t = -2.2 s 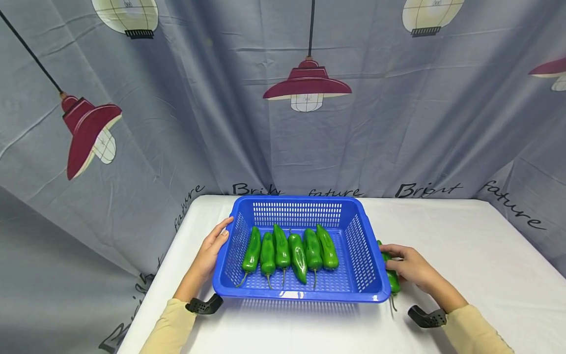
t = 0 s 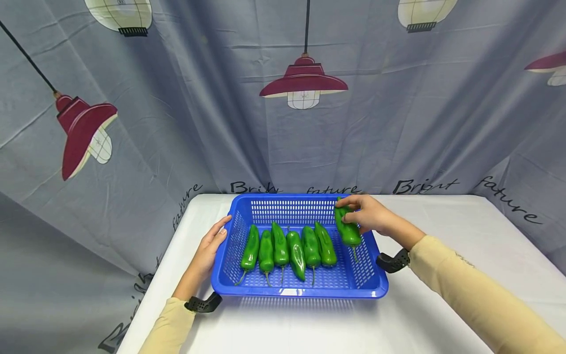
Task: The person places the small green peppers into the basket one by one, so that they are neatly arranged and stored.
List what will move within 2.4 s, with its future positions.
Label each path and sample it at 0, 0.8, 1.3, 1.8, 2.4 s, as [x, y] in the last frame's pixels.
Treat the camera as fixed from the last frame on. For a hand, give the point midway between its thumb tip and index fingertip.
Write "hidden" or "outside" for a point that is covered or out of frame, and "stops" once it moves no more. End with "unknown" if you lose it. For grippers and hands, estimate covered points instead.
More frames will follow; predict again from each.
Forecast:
small green pepper: [348, 225] [336, 237] [334, 242] [325, 244] [324, 242]
right hand: [345, 213] [334, 227] [331, 231] [325, 231] [335, 224]

